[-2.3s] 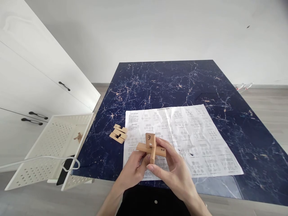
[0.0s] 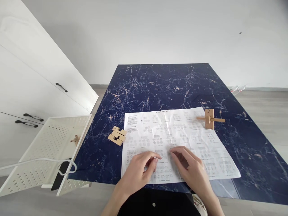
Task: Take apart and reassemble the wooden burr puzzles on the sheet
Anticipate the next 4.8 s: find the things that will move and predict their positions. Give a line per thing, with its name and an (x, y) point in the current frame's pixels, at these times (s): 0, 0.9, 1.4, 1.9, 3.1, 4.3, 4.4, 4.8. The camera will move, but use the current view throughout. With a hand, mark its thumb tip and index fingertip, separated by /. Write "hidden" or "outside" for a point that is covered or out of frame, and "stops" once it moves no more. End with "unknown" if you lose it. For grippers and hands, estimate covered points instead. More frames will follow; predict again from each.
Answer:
pale notched wooden block marked 1: (115, 140) (118, 142) (155, 159) (150, 151) (134, 141) (151, 152) (151, 154) (157, 157)
pale notched wooden block marked 2: (118, 135) (120, 137) (159, 156) (157, 150) (156, 148) stops
pale notched wooden block marked 3: (120, 131) (123, 134) (163, 155) (163, 150) (176, 150) (170, 155) (164, 157) (153, 157)
left hand: (158, 160)/(162, 162) (125, 136)/(120, 126) (164, 161)/(162, 137) (154, 159)/(150, 140) (138, 144)/(141, 140) (147, 148)/(148, 155) (148, 148)/(148, 156) (150, 150)/(149, 157)
right hand: (173, 155)/(169, 154) (173, 153)/(170, 153) (173, 152)/(170, 153) (168, 159)/(167, 150) (173, 158)/(175, 151) (168, 161)/(170, 143) (163, 163)/(164, 146) (152, 163)/(154, 144)

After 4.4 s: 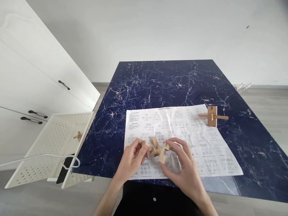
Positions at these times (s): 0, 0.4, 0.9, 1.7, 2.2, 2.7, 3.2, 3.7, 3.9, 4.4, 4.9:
pale notched wooden block marked 1: (151, 149) (157, 153) (157, 152) (158, 153) (154, 155) (157, 154) (148, 153) (148, 157) (150, 155) (147, 156) (146, 146)
pale notched wooden block marked 2: (156, 143) (156, 143) (156, 143) (156, 143) (156, 143) (156, 143) (156, 143) (159, 145) (159, 145) (162, 148) (170, 150)
pale notched wooden block marked 3: (164, 153) (153, 152) (153, 154) (152, 153) (146, 150) (149, 150) (142, 147) (142, 149) (143, 148) (145, 146) (141, 140)
left hand: (148, 144)/(148, 152) (150, 146)/(150, 153) (152, 147)/(157, 149) (154, 149)/(154, 157) (145, 142)/(149, 154) (150, 146)/(150, 155) (139, 138)/(142, 155) (139, 139)/(140, 157) (141, 138)/(143, 156) (143, 139)/(146, 140) (148, 146)/(145, 134)
right hand: (164, 159)/(165, 142) (152, 159)/(154, 140) (153, 157)/(152, 139) (153, 155)/(151, 139) (146, 156)/(150, 138) (150, 156)/(152, 140) (148, 163)/(154, 142) (160, 149)/(159, 141) (161, 148)/(162, 142) (165, 149)/(163, 150) (169, 154)/(166, 137)

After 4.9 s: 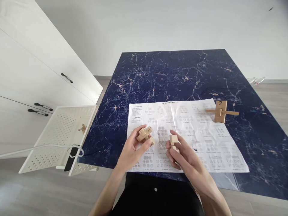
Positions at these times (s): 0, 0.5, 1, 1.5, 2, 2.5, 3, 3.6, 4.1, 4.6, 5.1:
pale notched wooden block marked 1: (149, 140) (152, 145) (155, 152) (158, 157) (158, 157) (157, 156) (156, 156) (158, 155) (155, 154) (158, 159) (156, 159)
pale notched wooden block marked 2: (174, 145) (167, 143) (166, 148) (164, 151) (164, 150) (164, 150) (164, 149) (164, 149) (160, 149) (161, 153) (159, 155)
pale notched wooden block marked 3: (144, 134) (149, 139) (152, 145) (153, 149) (154, 148) (153, 149) (152, 148) (153, 148) (152, 148) stops
left hand: (151, 140)/(147, 127) (161, 152)/(151, 128) (162, 158)/(158, 135) (166, 162)/(161, 141) (165, 160)/(162, 141) (162, 158)/(163, 142) (160, 156)/(161, 140) (162, 156)/(162, 141) (163, 156)/(160, 141) (166, 164)/(163, 143) (164, 166)/(161, 141)
right hand: (172, 148)/(169, 131) (171, 146)/(165, 143) (165, 150)/(162, 153) (162, 148)/(158, 153) (164, 150)/(164, 151) (162, 151)/(165, 153) (162, 150)/(164, 152) (164, 150)/(166, 154) (161, 152)/(161, 155) (164, 151)/(161, 149) (169, 150)/(159, 142)

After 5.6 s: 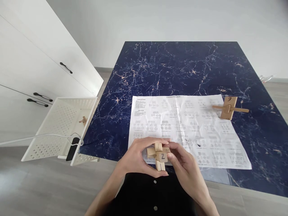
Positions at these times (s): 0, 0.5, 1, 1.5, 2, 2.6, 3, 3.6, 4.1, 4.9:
pale notched wooden block marked 1: (160, 161) (161, 158) (203, 131) (225, 125) stops
pale notched wooden block marked 2: (162, 157) (165, 166) (203, 130) (228, 126) stops
pale notched wooden block marked 3: (155, 151) (156, 161) (199, 128) (223, 124) stops
left hand: (169, 178)/(172, 144) (168, 169)/(176, 153) (165, 152)/(164, 130) (152, 146)/(157, 136) (135, 138)/(133, 128) (135, 136)/(132, 127) (135, 135)/(131, 127) (134, 135)/(131, 128) stops
right hand: (165, 150)/(160, 151) (165, 149)/(163, 160) (211, 128)/(209, 131) (226, 135)/(244, 130) (199, 136)/(200, 131) (195, 140)/(191, 140) (191, 141)/(186, 142) stops

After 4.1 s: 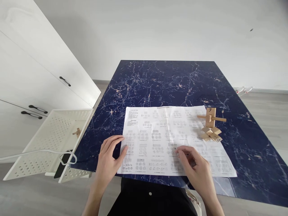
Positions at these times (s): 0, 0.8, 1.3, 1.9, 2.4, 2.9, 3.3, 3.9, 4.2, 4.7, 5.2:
flat brown puzzle slat marked 3: (210, 118) (210, 118) (210, 118) (209, 118) (171, 117) (154, 133) (154, 133) (155, 134) (154, 132) (156, 133) (149, 124)
flat brown puzzle slat marked 2: (215, 119) (215, 119) (215, 119) (214, 118) (170, 117) (157, 129) (157, 130) (156, 128) (155, 126) (156, 127) (149, 118)
flat brown puzzle key slat: (211, 119) (211, 119) (211, 119) (209, 118) (171, 116) (152, 126) (155, 126) (156, 127) (162, 127) (163, 132) (164, 120)
left hand: (126, 147)/(125, 140) (125, 146)/(125, 140) (125, 146)/(125, 140) (125, 147)/(125, 141) (142, 136)/(141, 122) (157, 144)/(160, 120) (155, 144)/(158, 119) (156, 147)/(158, 121) (157, 145)/(157, 118) (158, 148)/(159, 118) (153, 134)/(149, 110)
right hand: (179, 151)/(177, 152) (179, 150)/(177, 152) (184, 150)/(181, 151) (222, 114)/(217, 119) (183, 117)/(178, 115) (165, 131)/(162, 127) (163, 131)/(160, 130) (164, 130)/(162, 129) (161, 132)/(160, 122) (160, 132)/(157, 129) (166, 124)/(166, 122)

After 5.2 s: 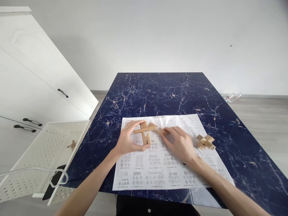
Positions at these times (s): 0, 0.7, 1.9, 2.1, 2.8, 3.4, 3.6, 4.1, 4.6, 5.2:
flat brown puzzle slat marked 3: (146, 135) (155, 149) (153, 149) (154, 151) (145, 145) (148, 151) (145, 143) (117, 131) (120, 133) (120, 133)
flat brown puzzle slat marked 2: (145, 130) (155, 137) (156, 135) (157, 135) (160, 128) (155, 135) (150, 138) (122, 122) (126, 123) (126, 123)
flat brown puzzle key slat: (160, 131) (157, 136) (157, 136) (157, 136) (157, 136) (153, 146) (148, 141) (120, 127) (123, 129) (123, 129)
left hand: (150, 145)/(145, 122) (157, 165)/(154, 127) (155, 147)/(165, 142) (155, 148)/(165, 143) (149, 136)/(150, 143) (160, 159)/(161, 142) (154, 144)/(154, 139) (141, 129)/(141, 126) (151, 138)/(152, 139) (154, 133)/(155, 132)
right hand: (163, 134)/(163, 132) (161, 138)/(161, 140) (163, 137)/(161, 139) (162, 137)/(161, 139) (165, 128)/(164, 129) (160, 134)/(160, 141) (160, 134)/(160, 139) (161, 134)/(159, 139) (160, 135)/(159, 140) (196, 145)/(197, 131)

